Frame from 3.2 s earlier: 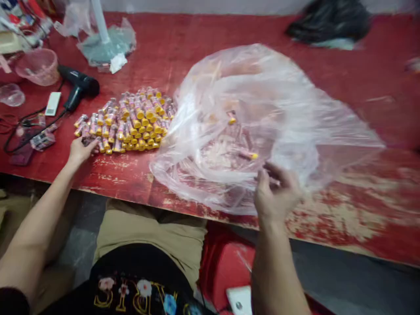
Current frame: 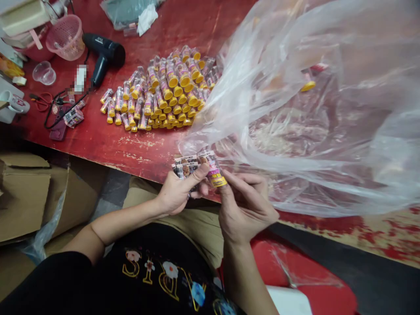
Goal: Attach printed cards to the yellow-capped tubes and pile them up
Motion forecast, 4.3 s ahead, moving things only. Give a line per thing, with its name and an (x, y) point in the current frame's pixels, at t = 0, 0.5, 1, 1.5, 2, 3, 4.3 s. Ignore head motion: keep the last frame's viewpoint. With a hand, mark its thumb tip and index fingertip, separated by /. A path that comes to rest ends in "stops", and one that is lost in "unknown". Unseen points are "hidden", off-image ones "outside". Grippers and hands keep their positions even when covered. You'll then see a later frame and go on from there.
stack of printed cards: (186, 167) (180, 167) (130, 157) (152, 166) (122, 152) (174, 163) (177, 170)
yellow-capped tube: (214, 170) (207, 170) (143, 152) (171, 167) (134, 150) (118, 131) (118, 131)
yellow-capped tube: hidden hidden hidden hidden hidden (309, 120) (221, 176)
left hand: (217, 164)/(206, 174) (211, 164)/(199, 172) (149, 143)/(145, 153) (175, 160)/(169, 169) (138, 142)/(135, 145) (187, 144)/(189, 153) (193, 150)/(188, 157)
right hand: (219, 180)/(224, 168) (211, 178)/(217, 168) (185, 176)/(189, 163) (183, 177)/(184, 167) (191, 181)/(194, 168) (267, 127)/(259, 136) (212, 181)/(220, 163)

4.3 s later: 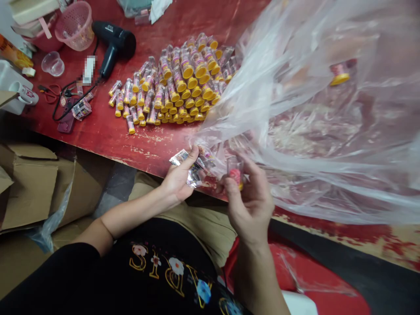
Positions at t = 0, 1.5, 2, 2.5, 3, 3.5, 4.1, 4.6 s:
stack of printed cards: (187, 166) (189, 169) (149, 155) (105, 127) (194, 156) (189, 159) stops
yellow-capped tube: (235, 173) (222, 169) (170, 152) (130, 123) stops
yellow-capped tube: (339, 74) (339, 74) (339, 74) (339, 74) (317, 150) (250, 165) (266, 168) (267, 176)
left hand: (206, 145)/(200, 152) (233, 182)/(214, 142) (168, 150)/(160, 138) (110, 114)/(111, 119) (211, 144)/(211, 141) (211, 147)/(205, 153) (231, 150)/(212, 158) (219, 139)/(205, 154)
right hand: (225, 178)/(235, 159) (225, 181)/(235, 179) (202, 179)/(207, 166) (341, 84)/(332, 96) (272, 134)/(277, 144) (220, 159)/(223, 160) (226, 157)/(231, 158) (248, 177)/(263, 158)

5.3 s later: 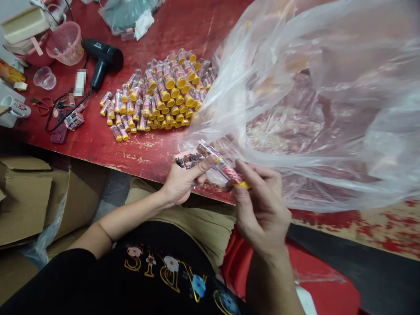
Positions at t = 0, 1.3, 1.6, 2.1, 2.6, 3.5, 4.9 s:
stack of printed cards: (188, 161) (190, 170) (102, 146) (93, 144) (179, 159) (177, 169) (191, 173)
yellow-capped tube: (230, 172) (217, 170) (109, 141) (108, 130) stops
yellow-capped tube: hidden hidden hidden (294, 108) (278, 126) (239, 168) (214, 174)
left hand: (222, 156)/(201, 164) (224, 175)/(209, 172) (121, 139)/(115, 141) (98, 133)/(101, 132) (188, 142)/(193, 142) (197, 150)/(186, 161) (228, 184)/(214, 152)
right hand: (234, 189)/(241, 163) (224, 184)/(235, 175) (219, 182)/(231, 172) (291, 96)/(285, 100) unknown

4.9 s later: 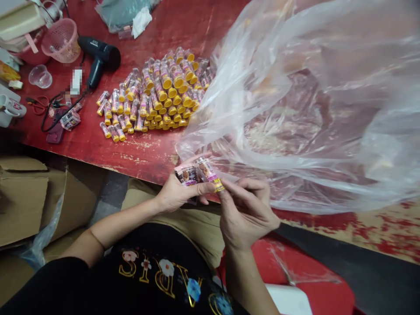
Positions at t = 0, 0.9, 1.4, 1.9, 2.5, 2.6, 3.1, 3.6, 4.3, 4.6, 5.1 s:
stack of printed cards: (188, 175) (91, 128) (92, 156) (190, 157) (183, 166) (182, 166) (185, 174) (183, 173) (178, 170) (122, 147) (95, 129)
yellow-capped tube: (211, 176) (96, 128) stops
yellow-capped tube: hidden hidden hidden hidden (225, 169) (230, 166) (238, 178) (207, 176) (201, 170) (136, 145) hidden
left hand: (224, 187)/(211, 153) (103, 132)/(93, 125) (96, 142)/(99, 138) (201, 135)/(201, 140) (203, 150)/(196, 152) (201, 148)/(194, 153) (200, 150)/(195, 158) (209, 166)/(201, 163) (212, 171)/(200, 153) (144, 139)/(136, 136) (99, 114)/(102, 112)
right hand: (218, 185)/(222, 177) (223, 181)/(231, 169) unknown

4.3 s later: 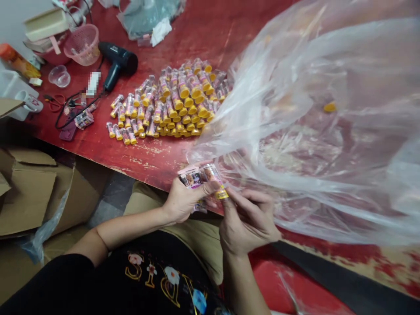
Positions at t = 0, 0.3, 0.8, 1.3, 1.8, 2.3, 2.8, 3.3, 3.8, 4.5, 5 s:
stack of printed cards: (192, 179) (135, 150) (109, 130) (194, 169) (190, 175) (195, 178) (197, 178) (204, 179) (201, 180) (152, 157) (103, 121)
yellow-capped tube: (216, 182) (148, 149) hidden hidden hidden hidden hidden hidden hidden hidden hidden
yellow-capped tube: hidden hidden (342, 110) (304, 157) (235, 181) (279, 192) (272, 198) (232, 189) (230, 187) (171, 159) (110, 123)
left hand: (230, 186)/(215, 165) (158, 144)/(150, 140) (114, 115)/(118, 113) (206, 149)/(208, 153) (213, 161)/(201, 163) (215, 159)/(204, 165) (229, 167)/(215, 172) (242, 189)/(222, 180) (246, 196)/(230, 164) (178, 156)/(168, 144) (110, 114)/(111, 115)
right hand: (222, 193)/(228, 188) (202, 191)/(209, 179) (333, 118)/(324, 122) (274, 147)/(278, 147) (215, 169)/(215, 175) (292, 196)/(279, 177) (270, 202)/(284, 188) (235, 205)/(248, 188) (233, 198)/(240, 192) (209, 194)/(221, 183) (309, 120)/(305, 119)

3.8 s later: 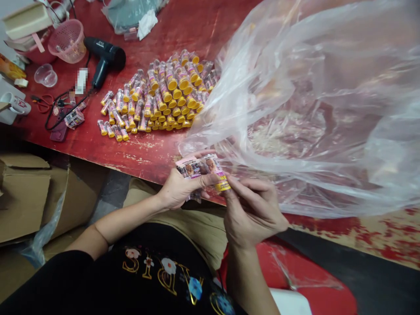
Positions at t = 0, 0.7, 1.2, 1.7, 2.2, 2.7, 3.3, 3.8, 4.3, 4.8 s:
stack of printed cards: (191, 170) (143, 152) (92, 120) (170, 156) (198, 158) (191, 163) (192, 167) (191, 172) (188, 177) (168, 165)
yellow-capped tube: (218, 173) (161, 152) (100, 121) hidden hidden hidden hidden hidden hidden hidden
yellow-capped tube: hidden hidden hidden (268, 92) (246, 162) (246, 165) (233, 174) (226, 179) (222, 182) (196, 166)
left hand: (231, 180)/(217, 152) (168, 149)/(158, 138) (98, 112)/(99, 114) (182, 144)/(183, 143) (227, 140)/(215, 143) (210, 138)/(201, 149) (225, 157)/(215, 156) (223, 174)/(217, 158) (221, 183)/(206, 153) (191, 164)/(184, 146)
right hand: (222, 184)/(228, 178) (200, 183)/(210, 171) (289, 105)/(286, 104) (261, 79)/(269, 71) (223, 155)/(225, 155) (234, 166)/(234, 155) (233, 193)/(246, 169) (233, 194)/(248, 178) (231, 192)/(237, 183) (217, 187)/(229, 171)

